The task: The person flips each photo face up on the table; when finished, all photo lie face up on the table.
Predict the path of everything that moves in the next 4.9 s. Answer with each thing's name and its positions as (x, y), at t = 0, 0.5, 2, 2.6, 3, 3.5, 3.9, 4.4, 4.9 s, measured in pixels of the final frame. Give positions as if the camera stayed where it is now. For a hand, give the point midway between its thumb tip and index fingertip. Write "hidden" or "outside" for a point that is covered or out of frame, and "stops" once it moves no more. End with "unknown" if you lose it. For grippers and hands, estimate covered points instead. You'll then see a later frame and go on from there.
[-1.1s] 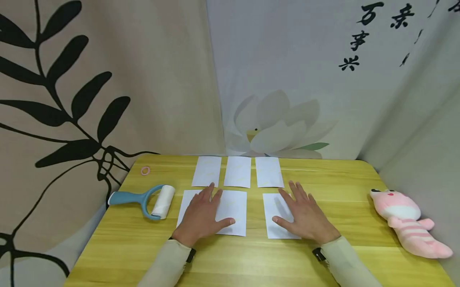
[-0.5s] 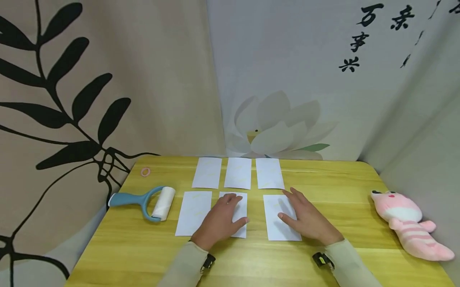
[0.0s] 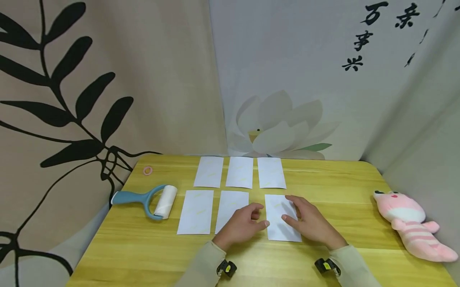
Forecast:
family portrait photo: (282, 217) (280, 217) (281, 213) (285, 206) (285, 205) (279, 209) (278, 213) stops
left hand: (262, 213) (266, 214) (274, 208) (286, 207) (272, 204) (258, 204) stops
right hand: (279, 205) (278, 217) (277, 208) (283, 201) (286, 199) (282, 203) (286, 208) stops

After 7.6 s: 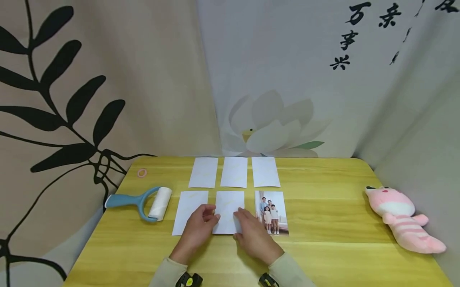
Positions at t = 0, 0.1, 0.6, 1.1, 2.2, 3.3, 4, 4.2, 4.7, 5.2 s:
golden retriever photo: (229, 212) (230, 211) (230, 209) (230, 204) (232, 199) (230, 200) (229, 203) (229, 206) (231, 212) (230, 211)
left hand: (214, 211) (213, 211) (216, 210) (218, 204) (239, 208) (214, 206) (212, 208) (213, 209) (214, 215) (211, 214)
right hand: (230, 224) (230, 224) (231, 223) (227, 216) (232, 203) (235, 202) (240, 211) (240, 214) stops

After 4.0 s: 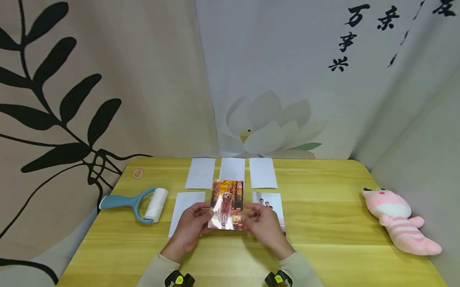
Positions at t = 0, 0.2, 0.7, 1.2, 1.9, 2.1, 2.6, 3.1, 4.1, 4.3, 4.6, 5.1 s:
family portrait photo: (186, 212) (186, 212) (186, 212) (186, 212) (186, 212) (186, 212) (188, 214) (189, 213) (188, 211) (188, 208) (190, 204) (199, 199)
left hand: (209, 209) (210, 210) (211, 217) (208, 215) (180, 207) (175, 208) (175, 209) (176, 209) (175, 213) (177, 210) (180, 206) (198, 204)
right hand: (238, 212) (237, 216) (236, 219) (235, 218) (207, 210) (198, 212) (190, 215) (188, 226) (190, 228) (188, 223) (188, 212) (196, 201)

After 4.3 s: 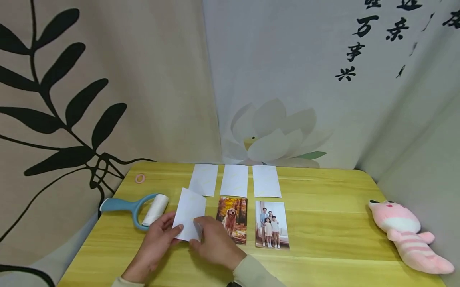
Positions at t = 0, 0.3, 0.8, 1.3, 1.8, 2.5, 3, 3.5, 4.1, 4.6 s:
family portrait photo: (190, 215) (192, 211) (202, 206) (210, 209) (213, 208) (203, 212) (198, 220) (196, 221) stops
left hand: (178, 217) (182, 213) (200, 212) (216, 218) (196, 212) (183, 223) (178, 229) (175, 229) (173, 230) (171, 231)
right hand: (189, 230) (190, 219) (198, 209) (207, 212) (214, 209) (213, 216) (208, 226) (207, 229) (203, 232) (200, 234)

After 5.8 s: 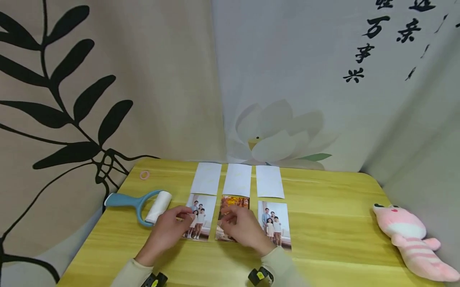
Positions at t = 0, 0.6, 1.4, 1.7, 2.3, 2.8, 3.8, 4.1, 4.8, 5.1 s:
young man portrait photo: (270, 182) (270, 182) (270, 182) (270, 180) (269, 179) (269, 178) (268, 171) (271, 175) (269, 179) (266, 180)
left hand: (190, 213) (226, 196) (253, 181) (255, 182) (254, 183) (254, 183) (264, 182) (271, 190) (271, 196) (255, 189)
right hand: (216, 217) (244, 198) (274, 185) (272, 187) (271, 188) (271, 187) (265, 180) (267, 184) stops

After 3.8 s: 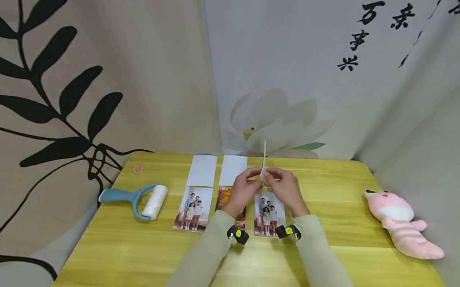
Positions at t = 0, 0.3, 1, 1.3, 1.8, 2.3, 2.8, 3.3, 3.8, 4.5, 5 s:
left hand: (260, 173) (267, 181) (267, 187) (251, 181) (242, 180) (245, 181) (248, 180) (248, 182) (248, 177) (249, 179) (244, 176)
right hand: (261, 171) (263, 176) (265, 180) (264, 179) (264, 177) (271, 177) (275, 179) (274, 179) (273, 177) (274, 177) (272, 174)

